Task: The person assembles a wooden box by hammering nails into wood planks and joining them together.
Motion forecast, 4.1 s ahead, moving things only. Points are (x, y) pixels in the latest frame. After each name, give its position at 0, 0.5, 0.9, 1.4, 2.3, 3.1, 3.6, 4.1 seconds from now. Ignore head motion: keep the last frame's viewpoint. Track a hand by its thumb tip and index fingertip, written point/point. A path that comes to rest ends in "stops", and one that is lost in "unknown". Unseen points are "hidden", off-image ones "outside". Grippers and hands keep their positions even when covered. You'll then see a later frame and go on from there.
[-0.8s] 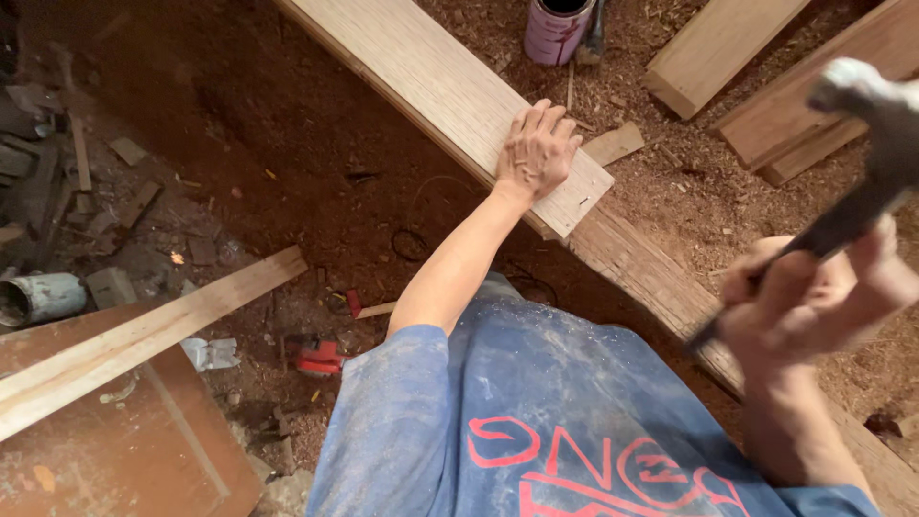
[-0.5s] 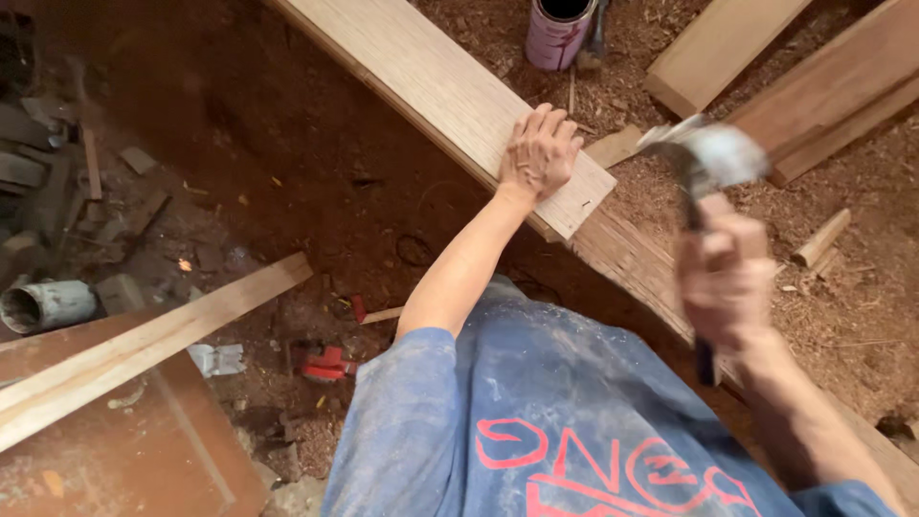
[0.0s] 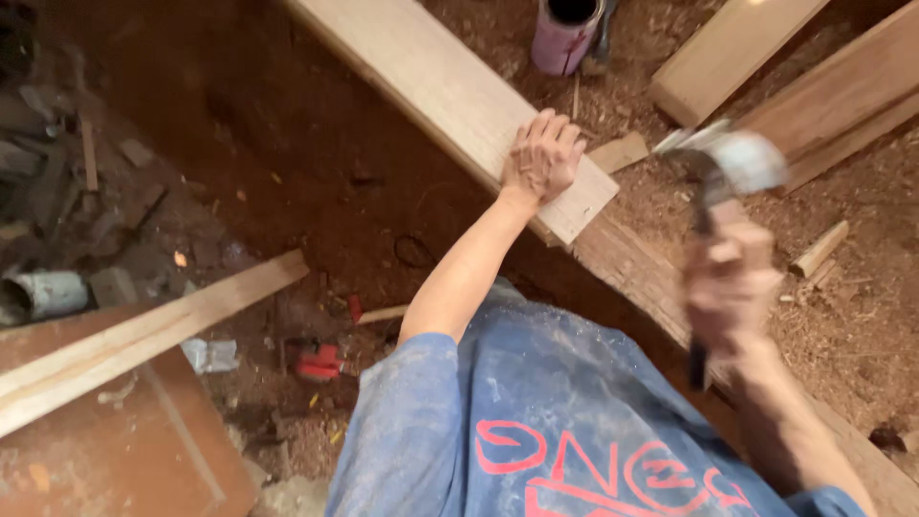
claw hammer with black handle: (708, 223) (737, 217) (671, 238) (663, 243) (693, 225) (609, 267) (689, 289) (684, 311)
long pale wooden plank box assembly: (442, 89) (442, 89) (442, 89) (442, 89) (442, 89) (442, 89) (449, 25) (470, 76)
left hand: (580, 144)/(572, 131) (580, 143)/(570, 128) (578, 142)/(570, 127) (580, 141)/(572, 122) (579, 146)/(571, 126) (578, 142)/(572, 122) (513, 145)/(470, 127) (501, 147)/(493, 144)
right hand: (698, 249)/(699, 233) (654, 259)/(661, 241) (645, 261)/(656, 239) (642, 273)/(651, 262) (671, 254)/(692, 231) (611, 296)/(616, 264) (682, 311)/(701, 298) (674, 329)/(693, 319)

